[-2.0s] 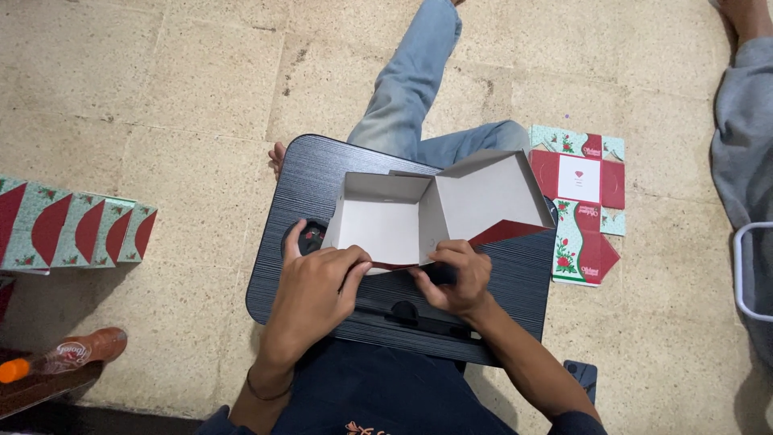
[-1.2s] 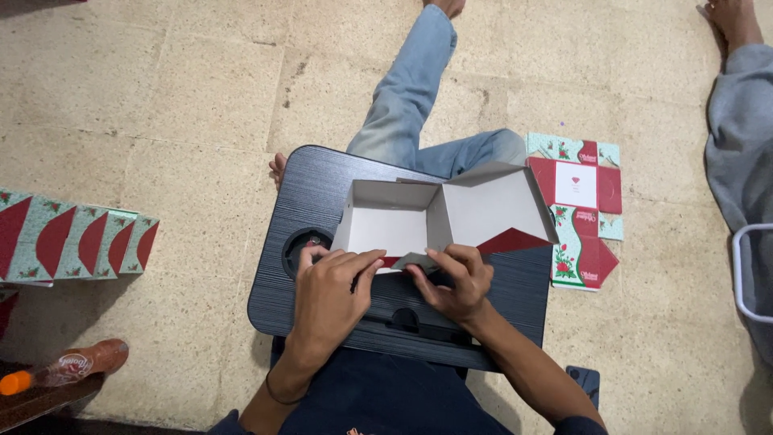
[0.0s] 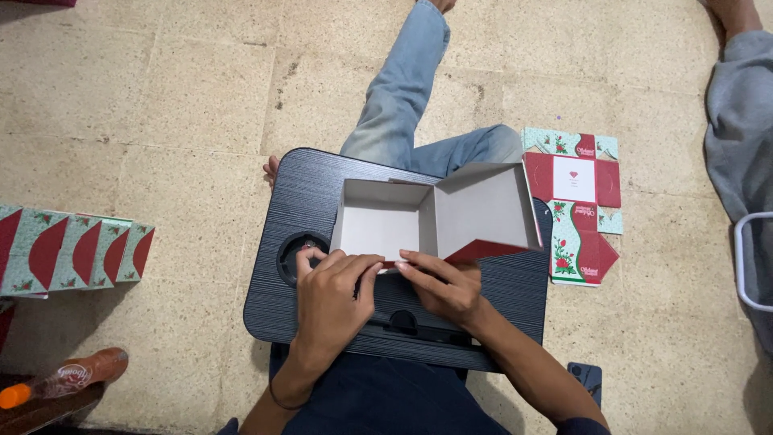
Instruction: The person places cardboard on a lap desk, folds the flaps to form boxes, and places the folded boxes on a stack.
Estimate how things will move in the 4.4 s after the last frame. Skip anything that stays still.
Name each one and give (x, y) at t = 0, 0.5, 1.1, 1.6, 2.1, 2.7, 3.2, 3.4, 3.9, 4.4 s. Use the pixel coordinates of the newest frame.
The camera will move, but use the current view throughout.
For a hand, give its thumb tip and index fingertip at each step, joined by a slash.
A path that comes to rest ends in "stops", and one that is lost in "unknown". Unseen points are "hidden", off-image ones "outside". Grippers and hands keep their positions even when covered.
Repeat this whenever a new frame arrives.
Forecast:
left hand: (379, 263)/(384, 263) (378, 262)/(382, 265) (326, 286)/(365, 274) (340, 290)/(358, 271) (379, 268)/(368, 264) (375, 254)/(372, 252) (372, 256)/(378, 251) (374, 260)/(381, 259) (392, 277)/(397, 267) (357, 236)/(356, 227)
right hand: (406, 264)/(390, 265) (401, 271)/(395, 264) (420, 253)/(422, 242) (420, 253)/(421, 243) (411, 262)/(410, 252) (414, 254)/(410, 248) (412, 256)/(408, 251) (410, 256)/(408, 251) (413, 259)/(408, 258) (433, 244)/(436, 239)

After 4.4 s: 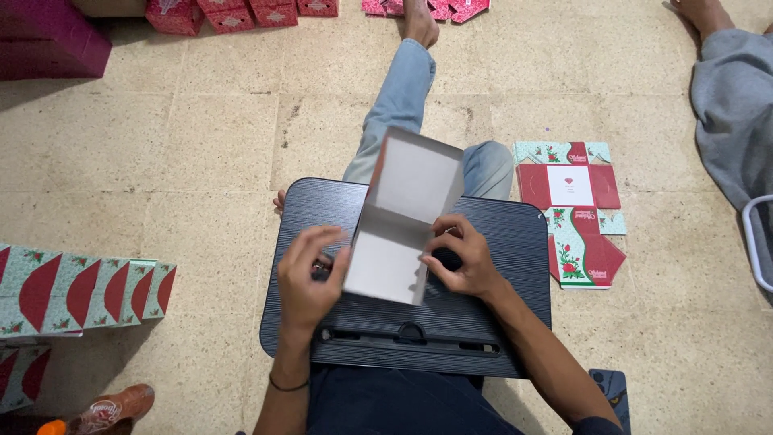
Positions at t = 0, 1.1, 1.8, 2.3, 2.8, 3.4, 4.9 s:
red and mint floral cardboard box: (399, 232) (388, 233) (391, 254) stops
left hand: (351, 252)/(350, 244) (343, 263)/(341, 216) (345, 263)/(347, 218) (341, 261)/(352, 221) (341, 257)/(339, 237) (344, 255)/(352, 249) (354, 275)/(351, 255)
right hand: (425, 255)/(428, 250) (429, 241)/(430, 231) (428, 243)/(432, 228) (430, 241)/(431, 221) (429, 240)/(429, 215) (431, 238)/(429, 230) (432, 237)/(436, 223)

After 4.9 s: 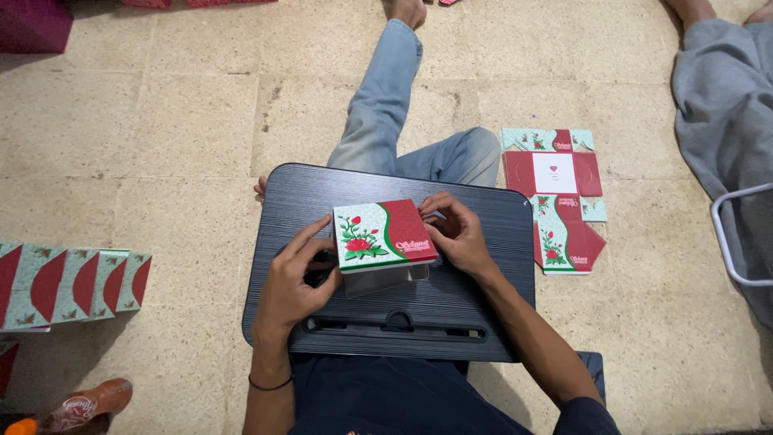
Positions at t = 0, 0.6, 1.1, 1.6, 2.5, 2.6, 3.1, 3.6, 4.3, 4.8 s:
red and mint floral cardboard box: (383, 243) (389, 241) (367, 247) (376, 241) (380, 241) (378, 242) (374, 244) (375, 243) (374, 241) (381, 241)
left hand: (342, 267)/(338, 247) (340, 265)/(351, 232) (357, 301)/(337, 232) (365, 294)/(333, 218) (363, 296)/(336, 208) (363, 297)/(334, 207) (360, 295)/(326, 204) (361, 295)/(327, 238) (359, 302)/(333, 241) (340, 262)/(340, 251)
right hand: (421, 227)/(425, 212) (429, 222)/(431, 212) (416, 223)/(416, 218) (425, 225)/(420, 211) (425, 223)/(415, 194) (425, 221)/(414, 192) (424, 211)/(408, 186) (427, 208)/(413, 188) (425, 211)/(413, 188) (426, 229)/(411, 196)

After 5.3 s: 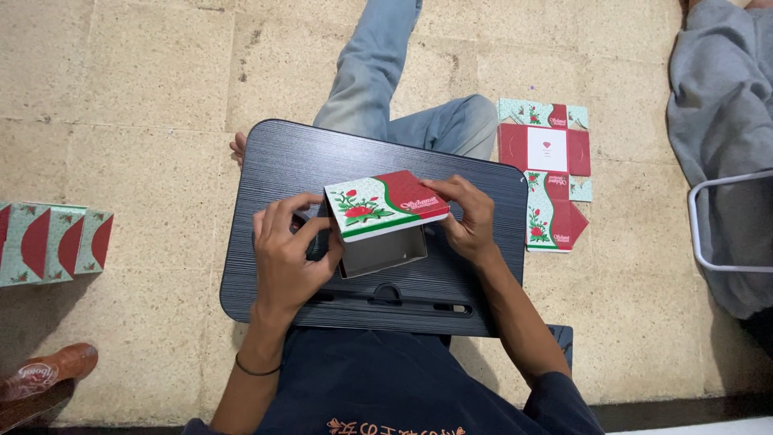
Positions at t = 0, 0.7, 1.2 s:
left hand: (334, 232)/(333, 231) (326, 235)/(329, 225) (348, 255)/(335, 200)

